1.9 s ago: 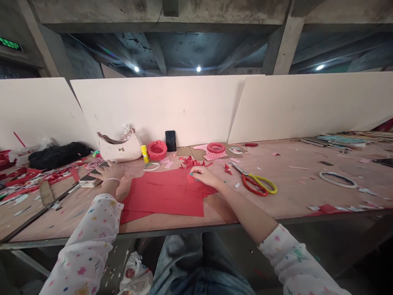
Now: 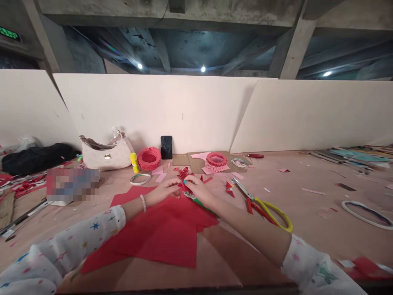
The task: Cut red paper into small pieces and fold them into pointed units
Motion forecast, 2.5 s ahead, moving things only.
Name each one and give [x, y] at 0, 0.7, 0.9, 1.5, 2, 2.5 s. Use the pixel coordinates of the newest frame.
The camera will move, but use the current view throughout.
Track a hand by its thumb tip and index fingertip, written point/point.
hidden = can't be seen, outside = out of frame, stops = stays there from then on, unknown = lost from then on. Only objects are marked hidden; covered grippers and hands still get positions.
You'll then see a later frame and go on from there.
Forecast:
small red paper strip: [183, 186] [182, 189] [182, 192] [182, 194] stops
left hand: [180, 187]/[183, 188] [181, 190]/[181, 195] [182, 191]/[180, 198] [180, 190]/[181, 197] [184, 190]/[181, 199] [184, 192]/[181, 200]
right hand: [187, 183]/[185, 185] [187, 187]/[184, 186] [189, 187]/[184, 186] [189, 190]/[184, 190] [187, 192]/[184, 190] [187, 193]/[184, 190]

